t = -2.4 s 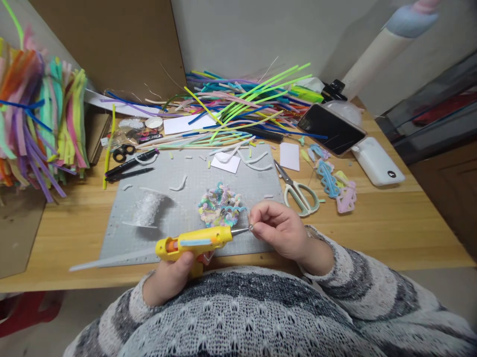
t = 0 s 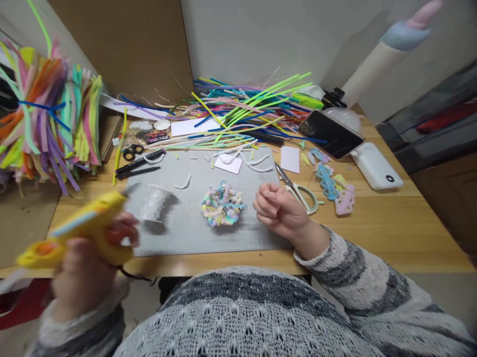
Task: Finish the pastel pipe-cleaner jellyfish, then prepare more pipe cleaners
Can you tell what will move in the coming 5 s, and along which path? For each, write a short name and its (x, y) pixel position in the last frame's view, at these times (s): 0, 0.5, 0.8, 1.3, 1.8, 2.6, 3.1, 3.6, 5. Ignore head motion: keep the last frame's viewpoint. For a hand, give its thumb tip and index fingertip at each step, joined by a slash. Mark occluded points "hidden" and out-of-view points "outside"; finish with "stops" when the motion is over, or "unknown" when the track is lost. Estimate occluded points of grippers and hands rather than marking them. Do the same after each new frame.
yellow hot glue gun: (83, 228) (59, 226) (51, 226) stops
small silver bead: hidden hidden hidden hidden hidden (268, 189) (251, 205) (228, 206) hidden
right hand: (266, 195)/(268, 199) (262, 186)/(267, 191) (262, 185)/(266, 189) (257, 186)/(259, 187) (257, 184)/(259, 186) (268, 188)/(268, 191) (254, 210)/(246, 209) (232, 205)/(231, 208) (228, 205)/(231, 210)

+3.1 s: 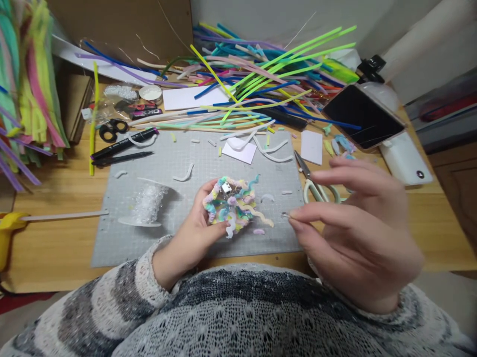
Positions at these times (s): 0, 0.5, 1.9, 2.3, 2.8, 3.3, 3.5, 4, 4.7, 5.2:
small silver bead: (288, 215) (250, 211) hidden hidden hidden hidden hidden hidden hidden hidden
left hand: (236, 222)/(222, 183) (239, 226)/(227, 187) (238, 228)/(230, 189) (238, 228)/(229, 189) (238, 227)/(229, 189) (239, 227)/(230, 189) (240, 227)/(229, 190) (239, 228)/(229, 190) (237, 221)/(226, 182) (230, 217)/(240, 187)
right hand: (291, 222)/(282, 222) (257, 211)/(254, 214) (247, 207)/(249, 212) (246, 208)/(249, 213) (246, 209)/(247, 211) (245, 209)/(246, 212) (245, 209)/(244, 212) (243, 210)/(244, 213) (285, 172)/(265, 158) (256, 225)/(227, 176)

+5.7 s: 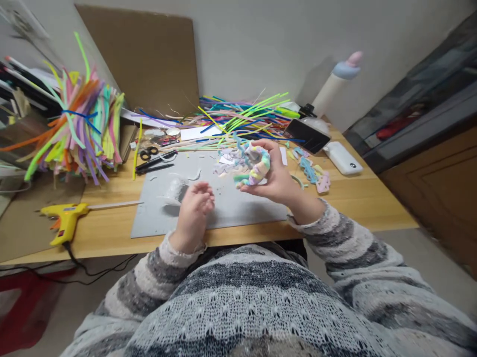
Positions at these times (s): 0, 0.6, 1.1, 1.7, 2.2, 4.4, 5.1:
pastel pipe-cleaner jellyfish: (252, 166) (254, 153) (252, 167) (247, 166) (256, 180) (251, 164) (243, 136)
left hand: (211, 191)/(208, 183) (235, 177)/(224, 175) (218, 192)/(211, 175) (218, 181)/(217, 178) (216, 190)/(217, 187) (229, 193)/(225, 184) (241, 184)/(238, 174)
right hand: (241, 190)/(251, 142) (253, 176)/(234, 145) (247, 190)/(222, 148) (243, 196)/(221, 155) (252, 217)/(238, 158) (266, 195)/(219, 145) (260, 167)/(224, 116)

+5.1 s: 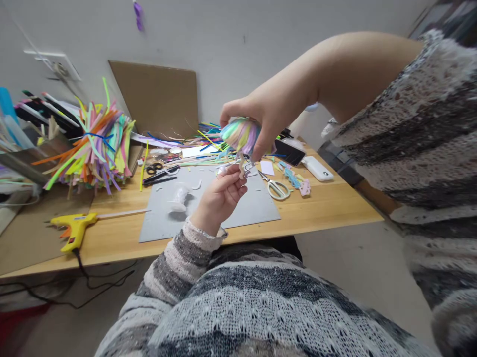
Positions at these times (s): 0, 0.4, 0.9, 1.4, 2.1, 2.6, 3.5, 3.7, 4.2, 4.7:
left hand: (241, 175)/(239, 169) (244, 170)/(240, 166) (234, 163)/(232, 170) (240, 171)/(238, 170) (238, 171)/(238, 171) (240, 172)/(238, 171) (235, 177)/(233, 173) (221, 176)/(214, 171) (237, 176)/(237, 171) (236, 174)/(233, 179)

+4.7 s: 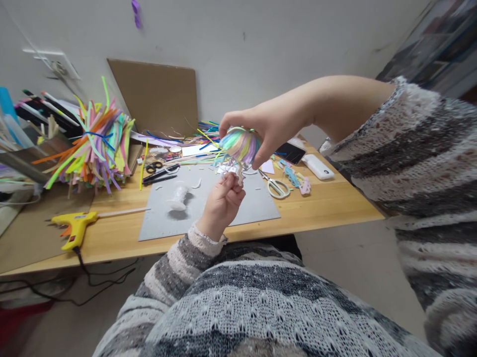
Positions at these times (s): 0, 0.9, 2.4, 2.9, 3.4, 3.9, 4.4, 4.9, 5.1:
pastel pipe-cleaner jellyfish: (239, 148) (240, 153) (241, 157) (240, 158) (242, 158) (243, 159) (242, 176) (239, 180) (239, 183)
left hand: (236, 176)/(233, 180) (235, 169)/(229, 170) (238, 171)/(232, 175) (237, 171)/(233, 174) (238, 175)/(235, 173) (237, 175)/(232, 173) (228, 182)/(229, 179) (224, 186)/(227, 185) (226, 188)/(229, 187)

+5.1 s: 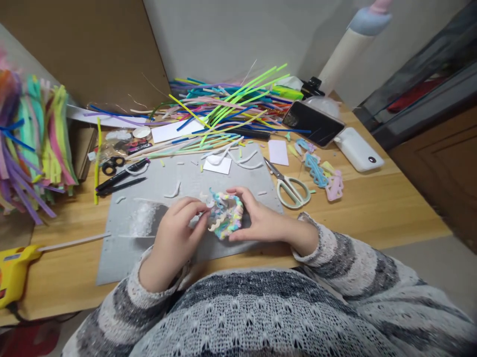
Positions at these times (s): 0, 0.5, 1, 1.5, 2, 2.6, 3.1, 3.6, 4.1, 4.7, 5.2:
pastel pipe-cleaner jellyfish: (225, 214) (232, 216) (235, 214) (238, 215) (239, 218) (238, 217) (244, 219) (244, 219) (235, 216) hidden hidden
left hand: (206, 213)/(211, 212) (220, 215)/(223, 213) (229, 215)/(230, 215) (230, 215)/(230, 216) (231, 213)/(231, 215) (229, 213)/(227, 213) (235, 204)/(235, 204) (219, 191)/(218, 189) (220, 220)/(223, 208) (180, 170)/(181, 132) unknown
right hand: (228, 239)/(227, 193) (234, 215)/(230, 217) (236, 216)/(237, 215) (235, 215)/(237, 214) (236, 213)/(237, 213) (235, 215)/(236, 214) (256, 185)/(250, 180) (251, 179)/(246, 180) (240, 198)/(241, 206) (258, 179)/(236, 136) unknown

